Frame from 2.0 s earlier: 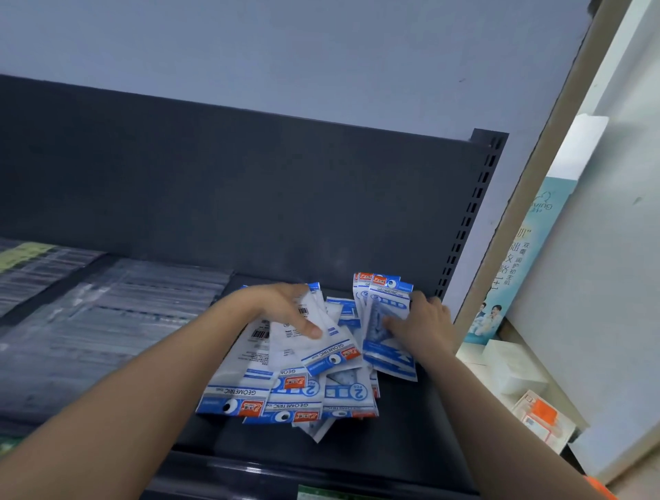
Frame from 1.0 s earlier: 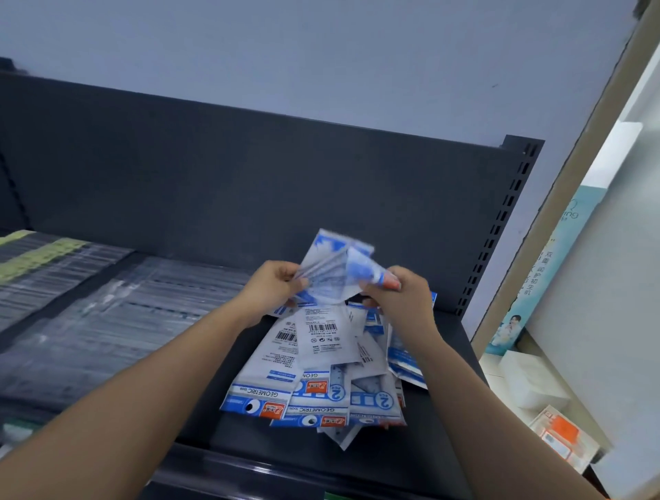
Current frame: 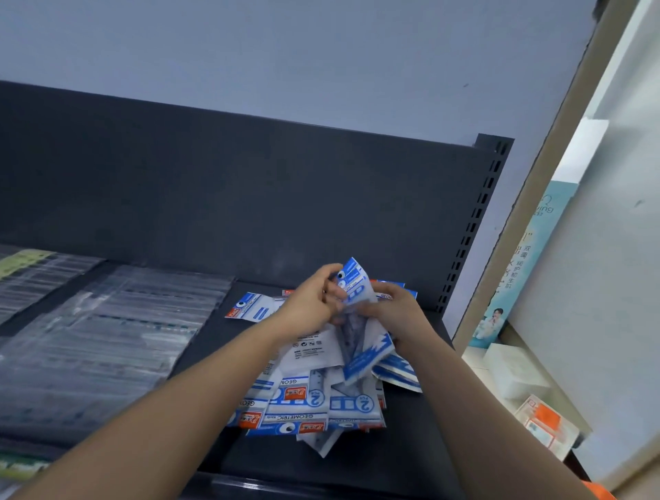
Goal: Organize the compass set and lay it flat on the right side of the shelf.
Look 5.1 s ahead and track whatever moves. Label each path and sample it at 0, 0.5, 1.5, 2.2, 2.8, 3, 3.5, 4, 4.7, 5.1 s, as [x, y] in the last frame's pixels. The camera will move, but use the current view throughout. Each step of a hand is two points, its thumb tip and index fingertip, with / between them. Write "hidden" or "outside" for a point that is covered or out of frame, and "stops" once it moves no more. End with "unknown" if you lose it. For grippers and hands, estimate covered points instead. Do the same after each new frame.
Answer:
stack of blue-and-white set square packets: [397, 356] [390, 333] [391, 317] [391, 317] [391, 317] [384, 333] [396, 333] stops
blue-and-white set square packet: [359, 320] [384, 323] [380, 304] [380, 304] hidden hidden hidden hidden hidden hidden
blue-and-white set square packet: [311, 342] [306, 327] [300, 322] [334, 308] [376, 299] [371, 314] [368, 297] hidden hidden hidden
blue-and-white set square packet: hidden hidden hidden hidden [315, 318] [315, 318] [303, 301] [314, 283] [314, 281] [324, 286]
blue-and-white set square packet: hidden hidden hidden hidden hidden hidden [287, 349] [275, 345] [301, 337] [301, 288]
left hand: [339, 304]/[346, 272] [313, 322]/[306, 297] [304, 307]/[298, 285] [330, 264]/[326, 268] [320, 299]/[320, 282] [290, 337]/[280, 295] [293, 293]/[273, 301] [269, 358]/[245, 319] [276, 314]/[302, 290] [294, 290]/[282, 287]
right hand: [351, 306]/[361, 291] [389, 313]/[397, 293] [322, 325]/[325, 302] [318, 321]/[322, 313] [383, 300]/[400, 291] [379, 311]/[397, 298] [317, 316]/[314, 289] [326, 288]/[325, 289] [324, 301]/[316, 301] [338, 296]/[334, 290]

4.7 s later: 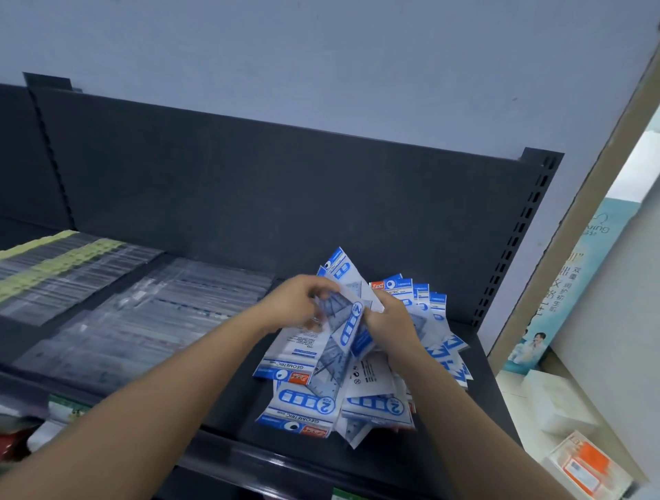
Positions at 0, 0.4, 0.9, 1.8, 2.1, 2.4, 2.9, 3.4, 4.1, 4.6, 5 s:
stack of blue-and-white set square packets: [428, 328] [428, 328] [428, 328] [428, 328] [428, 328] [428, 328] [428, 328] [420, 330] [436, 334] [432, 335] [426, 351]
blue-and-white set square packet: [351, 283] [361, 289] [353, 265] hidden hidden hidden hidden hidden hidden hidden hidden
blue-and-white set square packet: [335, 335] [338, 289] [370, 292] [393, 297] [388, 304] [384, 309] hidden hidden hidden hidden hidden
blue-and-white set square packet: [292, 350] [292, 350] [311, 341] [385, 262] [397, 272] [412, 285] [421, 286] [415, 315] [436, 323] [427, 323] hidden
bunch of blue-and-white set square packets: hidden hidden hidden hidden hidden hidden hidden [361, 385] [342, 367] [337, 374] [348, 320]
blue-and-white set square packet: [309, 392] [309, 392] [309, 392] [309, 392] [309, 392] [309, 392] [309, 392] [309, 392] [313, 379] [294, 395] [290, 367]
left hand: [313, 312]/[338, 291] [331, 291]/[320, 286] [341, 283]/[332, 299] [352, 246]/[351, 238] [341, 266]/[323, 225] [364, 287]/[375, 249] [381, 276]/[388, 289] [387, 383]/[371, 344] [379, 354]/[362, 301] [375, 350]/[352, 326] [370, 276]/[354, 271]
right hand: [359, 303]/[351, 302] [373, 300]/[370, 293] [379, 297]/[378, 293] [400, 299]/[401, 296] [392, 302]/[390, 291] [384, 307]/[387, 294] [398, 296]/[410, 287] [382, 325]/[428, 291] [397, 348]/[426, 304] [386, 345]/[414, 301] [363, 303]/[372, 328]

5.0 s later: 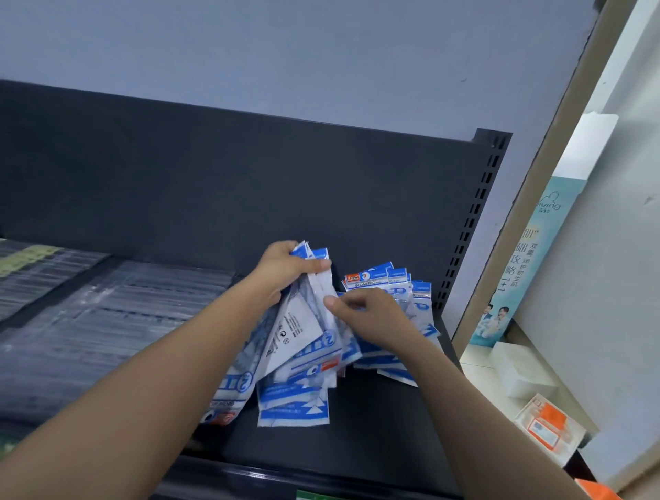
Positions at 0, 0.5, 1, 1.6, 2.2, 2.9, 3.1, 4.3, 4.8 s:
bunch of blue-and-white set square packets: [309, 314] [347, 274] [356, 255] [343, 266] [336, 272] [319, 252] [314, 256] [313, 236] [318, 241]
blue-and-white set square packet: [242, 371] [204, 400] stops
left hand: [331, 267]/[314, 263] [333, 285]/[338, 281] [308, 271]/[321, 258] [315, 244]/[339, 267] [312, 259]/[313, 257] [298, 251]/[303, 258] [291, 256]/[297, 261] [295, 248]/[297, 238] [302, 253]/[305, 246]
right hand: [324, 295]/[335, 320] [359, 274]/[355, 268] [386, 271]/[380, 263] [360, 265]/[355, 257] [362, 279]/[356, 270] [351, 267]/[341, 264] [351, 274]/[348, 269] [356, 281]/[357, 281] [351, 281]/[343, 260]

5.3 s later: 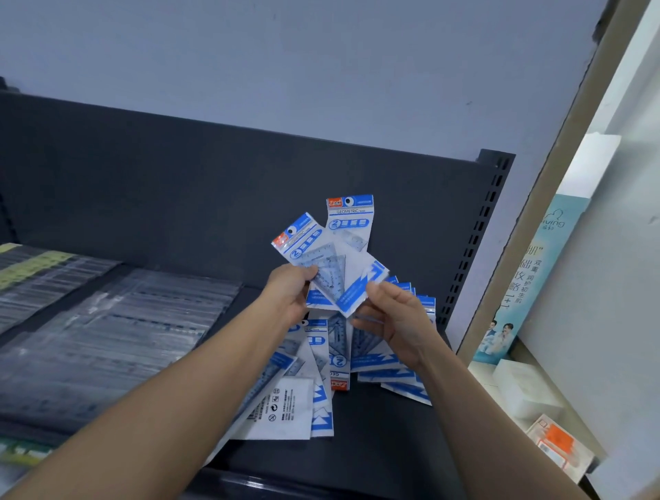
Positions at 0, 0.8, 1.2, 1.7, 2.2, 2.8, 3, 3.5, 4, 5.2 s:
stack of blue-and-white set square packets: [390, 345] [390, 345] [386, 335] [390, 327] [390, 327] [390, 327] [390, 327] [390, 327] [380, 338] [370, 346]
bunch of blue-and-white set square packets: [332, 260] [391, 295] [386, 324] [387, 319] [387, 319] hidden hidden hidden hidden hidden
pair of blue-and-white set square packets: [338, 348] [338, 348] [338, 348] [343, 340] [324, 312] [359, 268] [366, 275] [366, 260] [363, 316] hidden
pair of blue-and-white set square packets: [311, 366] [311, 366] [311, 366] [311, 366] [311, 366] [311, 366] [311, 366] [311, 366] [300, 365] [312, 274]
left hand: [318, 271]/[320, 265] [362, 306]/[366, 296] [346, 352]/[330, 301] [341, 329]/[319, 315] [321, 302]/[313, 293] [343, 262]/[343, 255] [355, 262]/[334, 245] [358, 269]/[353, 266] [295, 342]/[285, 303] [290, 269]/[265, 260]
right hand: [362, 286]/[352, 290] [392, 292]/[402, 295] [389, 315]/[391, 285] [354, 330]/[351, 326] [354, 327]/[355, 322] [367, 296]/[372, 281] [377, 291]/[373, 284] [383, 272]/[413, 265] [380, 314]/[393, 304] [337, 282]/[341, 293]

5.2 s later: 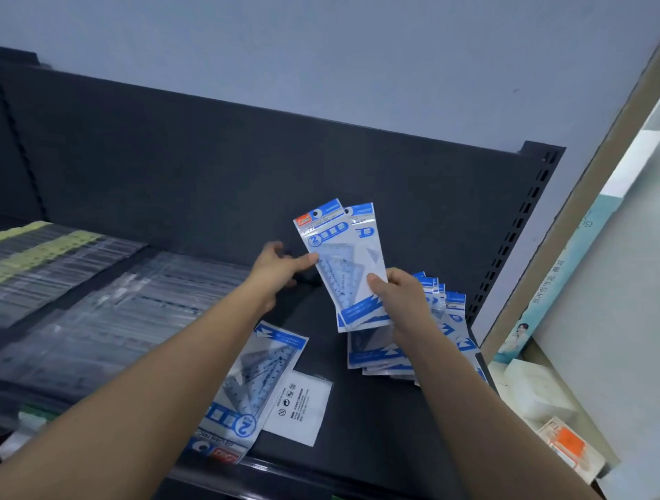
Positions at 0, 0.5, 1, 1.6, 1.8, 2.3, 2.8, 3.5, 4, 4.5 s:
pair of blue-and-white set square packets: [345, 266] [380, 266] [402, 273] [366, 318] [364, 309] hidden hidden hidden hidden hidden
blue-and-white set square packet: [250, 390] [250, 390] [250, 392] [251, 394] [257, 391] [265, 297] [323, 301] [347, 271] [379, 245] [357, 283]
blue-and-white set square packet: [292, 406] [292, 406] [292, 406] [292, 406] [302, 394] [321, 314] [338, 263] [358, 255] [352, 251] [373, 279]
left hand: [318, 259]/[291, 248] [364, 271]/[369, 271] [382, 272]/[397, 275] [276, 370]/[278, 323] [289, 356]/[274, 336] [276, 267]/[260, 249] [308, 267]/[304, 253] [352, 232]/[368, 248] [343, 272]/[347, 260] [364, 293]/[368, 290]
right hand: [367, 275]/[370, 286] [401, 268]/[402, 274] [416, 274]/[427, 280] [357, 313]/[364, 304] [291, 380]/[309, 359] [324, 318]/[329, 315] [378, 287]/[365, 268] [356, 293]/[360, 260] [363, 279]/[369, 282] [386, 287]/[388, 302]

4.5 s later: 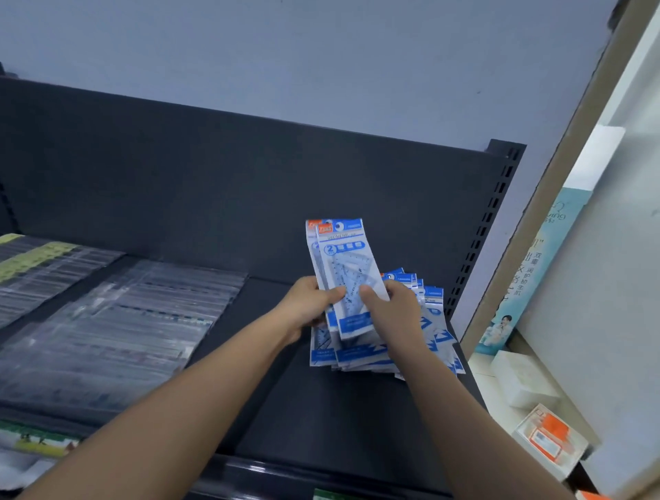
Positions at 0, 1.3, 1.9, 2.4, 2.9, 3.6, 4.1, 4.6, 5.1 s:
stack of blue-and-white set square packets: [387, 330] [374, 319] [350, 311] [361, 326] [373, 316] [367, 300] [363, 311] [349, 312] [336, 311]
left hand: [344, 291]/[348, 288] [361, 330]/[346, 304] [323, 335]/[307, 264] [339, 337]/[356, 280] [353, 324]/[352, 288] [358, 318]/[355, 294] [352, 344]/[358, 277] [350, 342]/[352, 291] [332, 336]/[330, 292]
right hand: [364, 284]/[367, 298] [363, 291]/[364, 292] [347, 328]/[336, 266] [357, 314]/[367, 268] [420, 267]/[405, 291] [429, 254]/[397, 288] [423, 262]/[388, 280] [409, 270]/[385, 287] [371, 306]/[374, 281]

